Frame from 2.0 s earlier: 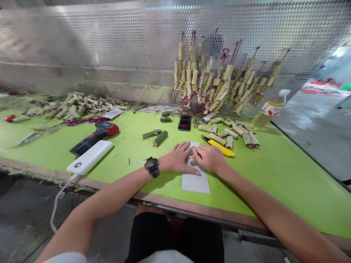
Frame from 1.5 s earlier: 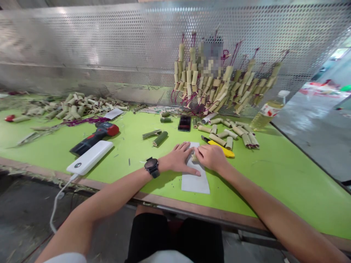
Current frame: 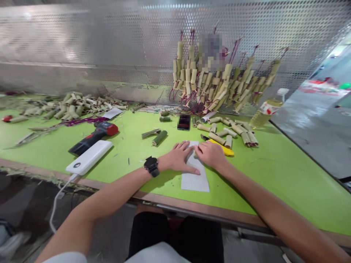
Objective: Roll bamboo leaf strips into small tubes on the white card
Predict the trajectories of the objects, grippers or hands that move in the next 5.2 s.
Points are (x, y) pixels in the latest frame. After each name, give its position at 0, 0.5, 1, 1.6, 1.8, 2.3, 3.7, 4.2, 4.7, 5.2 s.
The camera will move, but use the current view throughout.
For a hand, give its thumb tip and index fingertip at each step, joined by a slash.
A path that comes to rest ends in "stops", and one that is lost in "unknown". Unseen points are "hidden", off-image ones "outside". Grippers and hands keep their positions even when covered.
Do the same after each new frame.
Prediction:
short pale bamboo tube: hidden hidden (194, 157) (196, 160) (198, 159) (204, 156) (202, 156) hidden hidden hidden
right hand: (195, 147)/(198, 153) (194, 148)/(196, 153) (193, 148)/(196, 152) (194, 149)/(197, 156) (194, 148)/(197, 153) (204, 134)/(199, 156) (196, 143)/(204, 154) (197, 145)/(200, 152) (195, 147)/(199, 155) (194, 150)/(198, 160)

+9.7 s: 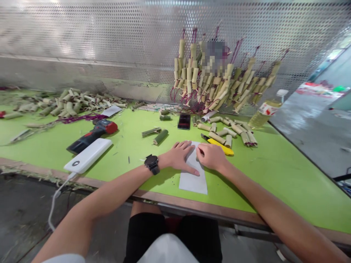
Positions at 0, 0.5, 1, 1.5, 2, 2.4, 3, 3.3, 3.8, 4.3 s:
right hand: (197, 149)/(200, 155) (193, 150)/(197, 157) (192, 150)/(196, 157) (193, 148)/(199, 156) (192, 148)/(198, 157) (193, 148)/(199, 156) (190, 152)/(196, 159) (189, 152)/(195, 158) (192, 148)/(196, 154) (193, 148)/(196, 153)

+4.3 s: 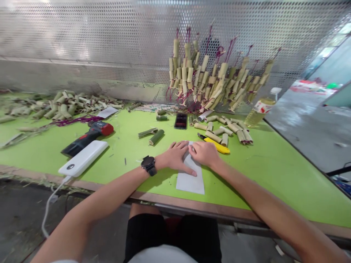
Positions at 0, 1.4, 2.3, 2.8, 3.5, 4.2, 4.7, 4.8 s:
right hand: (190, 147)/(194, 152) (199, 136)/(202, 154) (197, 137)/(198, 155) (190, 143)/(195, 148) (190, 143)/(196, 148) (193, 145)/(197, 153) (193, 147)/(197, 154) (192, 149)/(196, 155)

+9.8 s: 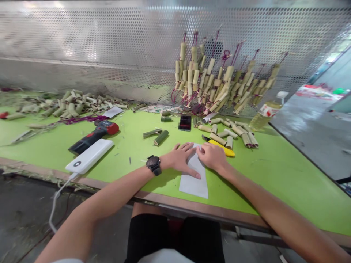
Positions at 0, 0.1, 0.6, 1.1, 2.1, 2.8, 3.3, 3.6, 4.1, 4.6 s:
right hand: (197, 147)/(201, 155) (194, 149)/(198, 158) (196, 147)/(202, 156) (197, 146)/(201, 155) (192, 150)/(196, 158) (191, 153)/(195, 160) (194, 150)/(199, 158) (192, 153)/(197, 161) (192, 152)/(196, 160) (196, 148)/(201, 157)

